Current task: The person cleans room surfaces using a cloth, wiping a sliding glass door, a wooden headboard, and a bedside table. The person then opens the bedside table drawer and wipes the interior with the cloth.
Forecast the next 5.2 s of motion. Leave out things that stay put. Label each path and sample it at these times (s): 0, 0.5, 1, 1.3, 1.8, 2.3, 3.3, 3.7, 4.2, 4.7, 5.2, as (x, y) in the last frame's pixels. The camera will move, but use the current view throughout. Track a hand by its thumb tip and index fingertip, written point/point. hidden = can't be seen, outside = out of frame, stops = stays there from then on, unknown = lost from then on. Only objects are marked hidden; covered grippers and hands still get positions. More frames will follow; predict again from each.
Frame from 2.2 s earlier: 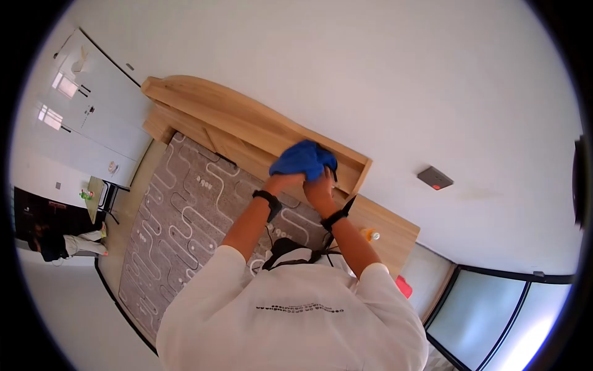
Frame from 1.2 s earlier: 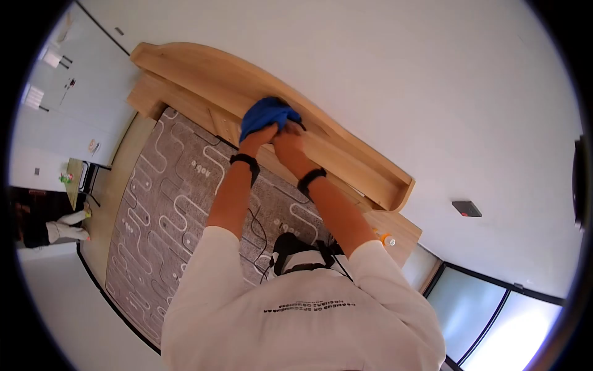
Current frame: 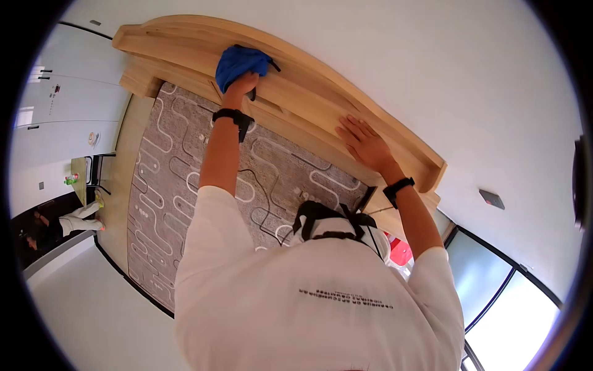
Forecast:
blue and grey cleaning cloth: (242, 64) (225, 63) (355, 152) (397, 176) (347, 135) (361, 142) (367, 132) (388, 153) (380, 151) (356, 131) (371, 145)
left hand: (253, 66)/(246, 57) (245, 62)/(247, 57) (357, 172)/(354, 165) (391, 192)/(393, 183) (334, 143)/(331, 134) (366, 170)/(367, 151) (334, 119)/(336, 101) (352, 139)/(356, 128) (362, 138)/(355, 115) (318, 109)/(300, 89) (360, 147)/(355, 117)
right hand: (353, 147)/(344, 129) (354, 146)/(345, 129) (375, 176)/(375, 163) (402, 196)/(411, 174) (358, 152)/(362, 127) (396, 173)/(399, 163) (411, 157)/(413, 155) (406, 170)/(409, 161) (407, 174)/(409, 165) (384, 155)/(378, 143) (399, 174)/(395, 163)

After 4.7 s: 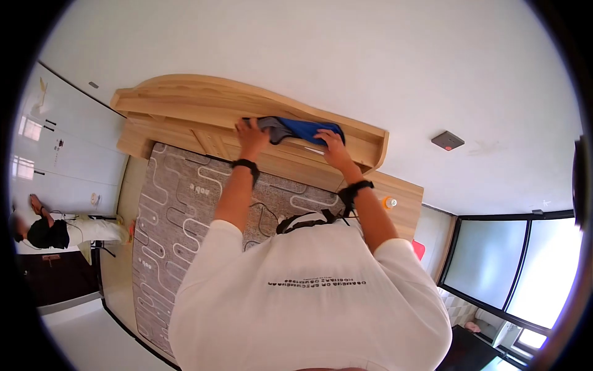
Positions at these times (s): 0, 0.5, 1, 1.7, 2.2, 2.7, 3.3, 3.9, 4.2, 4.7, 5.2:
blue and grey cleaning cloth: (295, 130) (311, 138) (337, 144) (365, 156) (365, 152) (364, 152) (365, 156) (326, 146) (291, 136) (357, 162) (358, 154)
left hand: (264, 124)/(249, 114) (303, 144)/(295, 123) (313, 152)/(313, 127) (350, 170)/(355, 150) (353, 164)/(357, 141) (346, 162)/(351, 141) (344, 167)/(349, 150) (305, 143)/(301, 124) (275, 133)/(260, 116) (345, 163)/(359, 143) (336, 161)/(332, 129)
right hand: (321, 140)/(311, 130) (341, 151)/(334, 144) (377, 153)/(372, 140) (384, 152)/(389, 143) (384, 144)/(389, 137) (381, 143)/(393, 130) (377, 143)/(392, 130) (357, 165)/(352, 156) (327, 152)/(319, 138) (364, 194)/(360, 183) (390, 157)/(394, 146)

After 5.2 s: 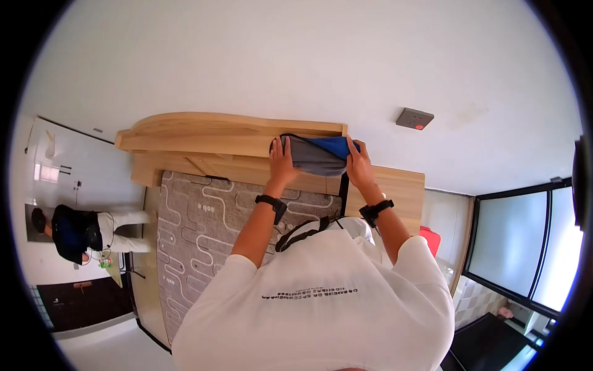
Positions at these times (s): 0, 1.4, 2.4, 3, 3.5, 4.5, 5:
blue and grey cleaning cloth: (317, 154) (328, 154) (330, 156) (329, 148) (336, 155) (418, 265) (451, 231)
left hand: (302, 164)/(290, 134) (317, 167)/(311, 139) (335, 172)/(328, 166) (341, 167)/(333, 151) (334, 165)/(331, 160) (401, 262)/(393, 254) (388, 201)/(380, 188)
right hand: (347, 152)/(350, 138) (337, 161)/(351, 139) (339, 164)/(340, 156) (336, 138)/(345, 134) (336, 147)/(344, 140) (428, 262)/(427, 259) (455, 232)/(455, 228)

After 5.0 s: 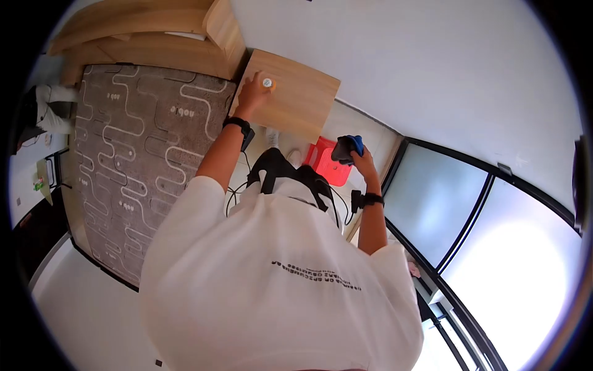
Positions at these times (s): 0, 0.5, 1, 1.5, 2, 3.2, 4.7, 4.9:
blue and grey cleaning cloth: (347, 149) (339, 152) (311, 125) (326, 134) (304, 115) (238, 85) (269, 84) (273, 83)
orange drink bottle with white cap: (268, 85) (248, 99) (197, 109) (200, 109) (202, 105) stops
left hand: (269, 90)/(262, 74) (251, 101)/(242, 97) (196, 101)/(193, 107) (198, 101)/(193, 103) (219, 127)/(214, 131) (273, 123)/(269, 126) (251, 130)/(260, 126) (253, 126)/(260, 122)
right hand: (351, 152)/(354, 148) (347, 149)/(352, 148) (326, 130)/(327, 121) (336, 137)/(337, 127) (318, 107)/(314, 98) (241, 93)/(231, 85) (268, 82)/(266, 80) (272, 87)/(268, 86)

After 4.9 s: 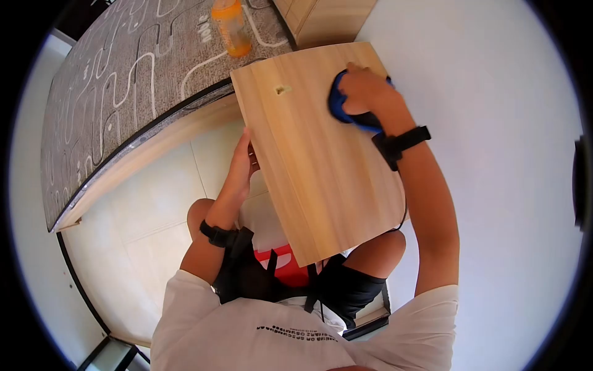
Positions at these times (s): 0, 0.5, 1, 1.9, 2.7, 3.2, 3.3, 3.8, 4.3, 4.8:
blue and grey cleaning cloth: (354, 100) (350, 137) (286, 182) (358, 203) (351, 215) (331, 196) (338, 203) (344, 170) (332, 154) (344, 156)
left hand: (246, 126)/(264, 136) (260, 157)/(272, 158) (257, 165)/(247, 138) (358, 217)/(356, 175) (336, 243)/(338, 212) (313, 215)/(308, 190) (314, 223)/(314, 197) (290, 157)/(287, 127) (271, 143)/(270, 114) (284, 152)/(275, 122)
right hand: (345, 103)/(339, 98) (352, 143)/(355, 112) (267, 187)/(273, 152) (393, 206)/(406, 193) (394, 202)/(401, 188) (387, 202)/(394, 188) (392, 203)/(401, 190) (400, 193)/(408, 188) (384, 182)/(393, 169) (400, 186)/(411, 176)

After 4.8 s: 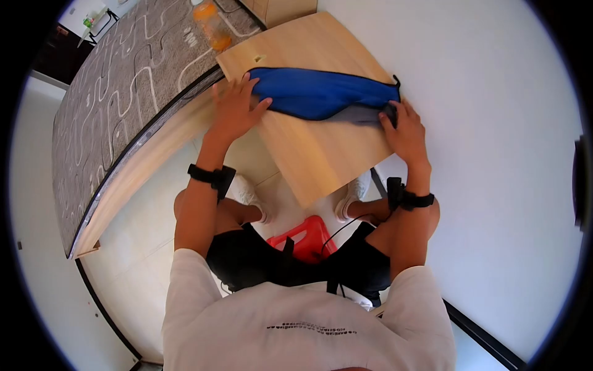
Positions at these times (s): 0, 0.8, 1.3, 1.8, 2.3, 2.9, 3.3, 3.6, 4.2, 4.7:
blue and grey cleaning cloth: (322, 96) (327, 136) (304, 89) (259, 98) (228, 69) (361, 109) (282, 162) (332, 150) (295, 176) (364, 103)
left hand: (268, 103)/(256, 81) (305, 165)/(339, 137) (266, 93)/(264, 70) (247, 134)/(247, 116) (240, 106)/(236, 95) (260, 117)/(261, 123) (271, 121)/(273, 131) (269, 132)/(272, 137) (248, 151)/(247, 154) (231, 155)/(228, 155)
right hand: (386, 116)/(394, 105) (373, 151)/(369, 132) (314, 113)/(348, 110) (228, 109)/(274, 104) (220, 81)/(245, 69) (352, 113)/(363, 101) (281, 174)/(297, 149) (328, 159)/(348, 140) (300, 191)/(325, 167) (358, 110)/(368, 93)

